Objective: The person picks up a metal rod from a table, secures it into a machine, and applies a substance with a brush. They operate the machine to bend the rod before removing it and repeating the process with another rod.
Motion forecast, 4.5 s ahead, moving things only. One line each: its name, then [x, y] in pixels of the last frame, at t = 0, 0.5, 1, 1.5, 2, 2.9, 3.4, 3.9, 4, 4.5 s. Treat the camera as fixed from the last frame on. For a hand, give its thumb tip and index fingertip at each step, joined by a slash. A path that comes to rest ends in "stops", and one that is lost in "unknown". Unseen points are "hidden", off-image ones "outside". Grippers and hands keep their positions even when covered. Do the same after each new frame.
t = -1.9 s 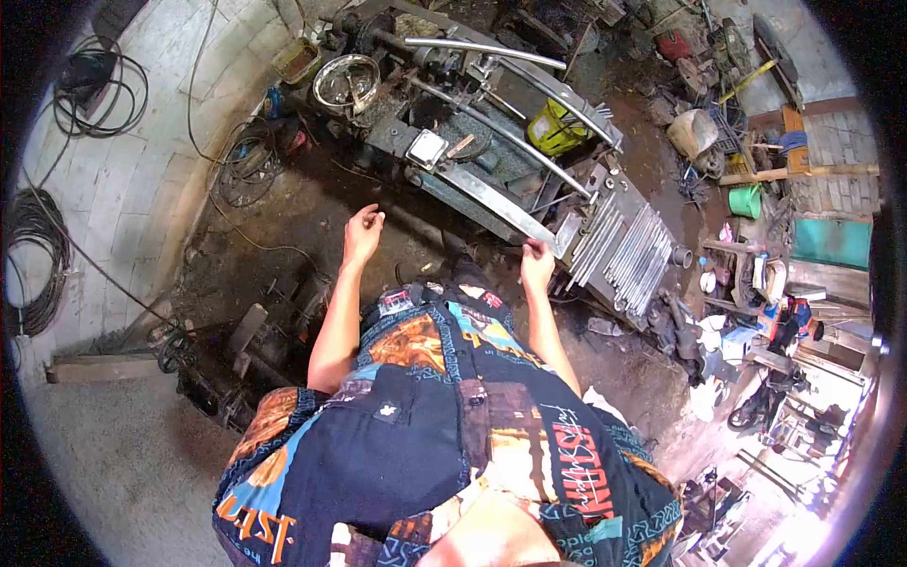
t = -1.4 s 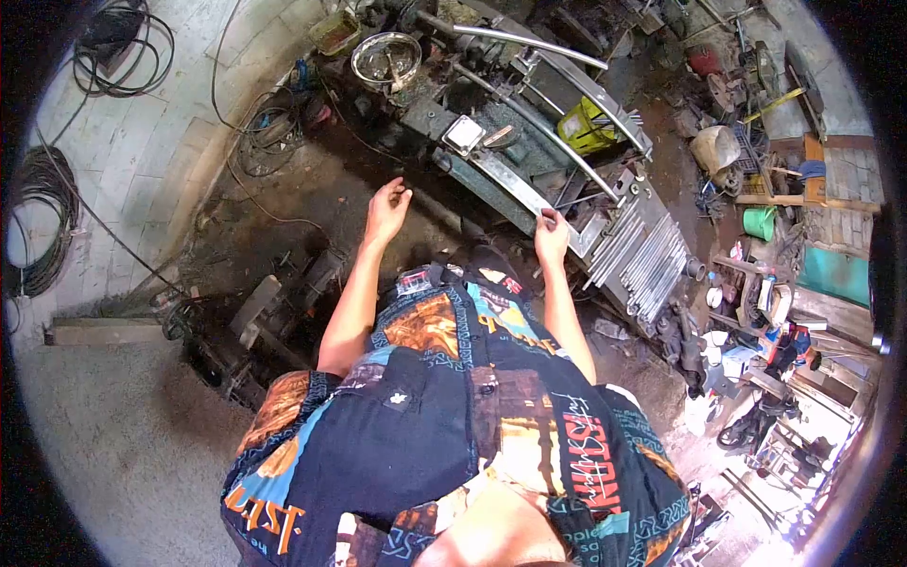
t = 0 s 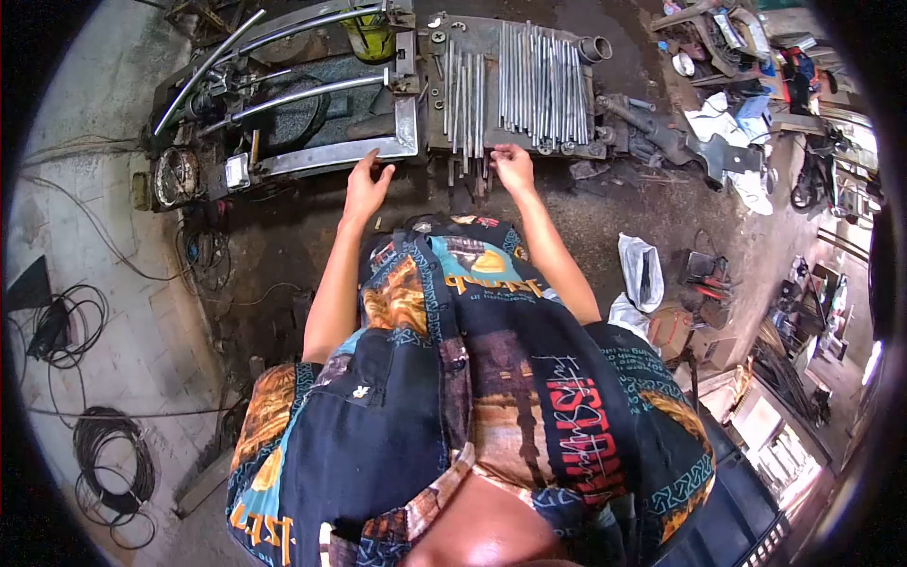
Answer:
left hand: [392, 167]/[377, 149] [401, 161]/[385, 145] [376, 161]/[364, 146] [381, 164]/[371, 148] [395, 166]/[384, 149] [383, 180]/[369, 163] [374, 194]/[358, 177] [380, 188]/[367, 168] stops
right hand: [493, 152]/[493, 147] [471, 127]/[471, 128] [474, 154]/[466, 155] [481, 146]/[465, 144] [470, 131]/[467, 135] [540, 89]/[544, 85] [534, 90]/[545, 85] [544, 96]/[549, 94] [546, 96]/[551, 92] [536, 89]/[542, 82]

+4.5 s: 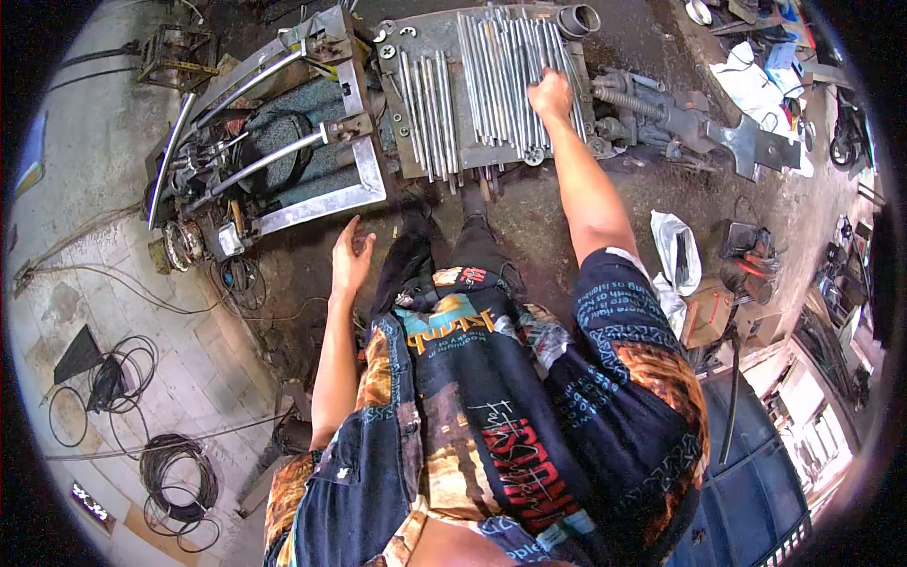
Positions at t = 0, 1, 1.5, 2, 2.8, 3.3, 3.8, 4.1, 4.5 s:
straight steel rod: hidden hidden hidden hidden [513, 74] [513, 73] [487, 87] [475, 112] [445, 130]
left hand: [372, 236]/[358, 217] [373, 247]/[358, 228] [376, 239]/[361, 217] [377, 249]/[363, 230] [370, 242]/[358, 222] [360, 202]/[350, 182] [243, 202]/[275, 118] [242, 199]/[263, 140] [275, 192]/[287, 142]
right hand: [536, 87]/[543, 76] [521, 96]/[529, 88] [524, 103]/[529, 91] [502, 87]/[511, 79] [507, 84]/[514, 81] [531, 65]/[535, 61] [549, 83]/[537, 81] [473, 102]/[483, 88] [439, 130]/[453, 108]

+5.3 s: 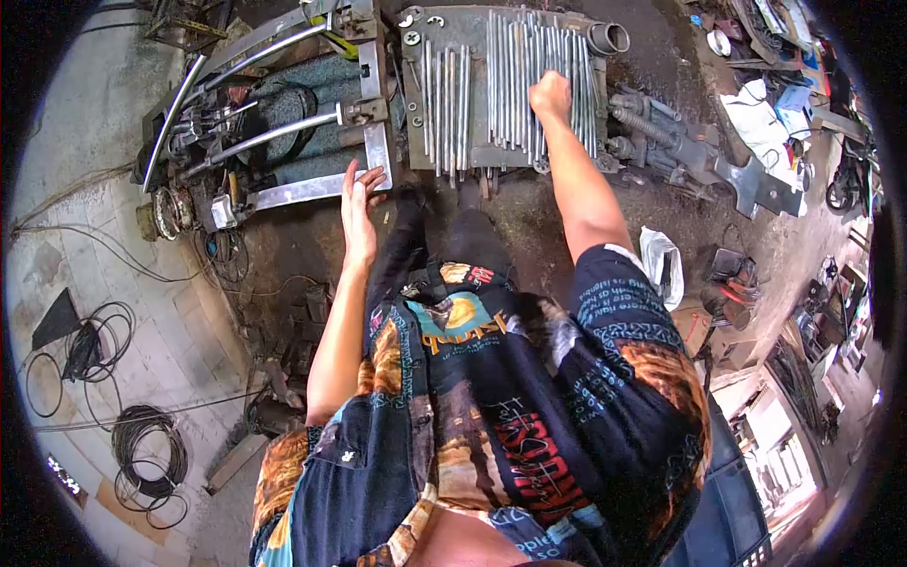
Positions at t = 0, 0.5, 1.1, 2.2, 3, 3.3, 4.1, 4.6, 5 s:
long steel lever handle: [169, 119] [169, 119] [169, 119] [169, 119] [177, 124] [186, 127] [186, 132] [193, 133] [198, 133]
small wooden-handled brush: [234, 189] [234, 189] [234, 189] [234, 189] [238, 186] [254, 174] [256, 195] [266, 203] [278, 205]
left hand: [355, 182]/[354, 161] [356, 174]/[352, 156] [297, 198]/[298, 174] [220, 241]/[222, 232] [228, 192]/[227, 184] [251, 193]/[245, 180] [248, 212]/[245, 200] [258, 222]/[252, 210] [271, 223]/[265, 213]
right hand: [539, 87]/[540, 85] [493, 116]/[501, 105] [375, 161]/[379, 140] [195, 179]/[195, 163] [182, 134]/[180, 111] [191, 137]/[189, 113] [192, 144]/[189, 118] [201, 144]/[198, 121] [205, 145]/[202, 119]

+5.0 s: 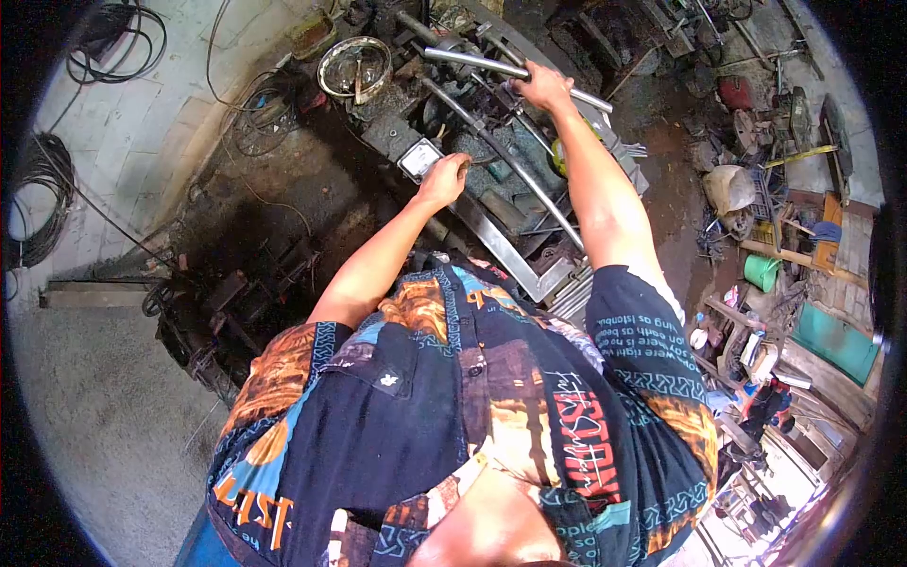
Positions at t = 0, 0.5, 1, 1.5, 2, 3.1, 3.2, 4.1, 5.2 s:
long steel lever handle: [520, 72] [525, 80] [529, 81] [534, 84] [537, 86] [539, 91] [540, 92] stops
small wooden-handled brush: [469, 164] [473, 169] [476, 172] [482, 175] [484, 176] stops
left hand: [463, 170]/[467, 160] [467, 174]/[471, 164] [471, 177]/[474, 167] [476, 180]/[478, 170] [478, 182]/[480, 171] [480, 186]/[484, 176] stops
right hand: [513, 84]/[525, 69] [516, 91]/[528, 75] [520, 93]/[531, 74] [525, 98]/[536, 79] [527, 99]/[538, 79] [533, 106]/[543, 89] stops

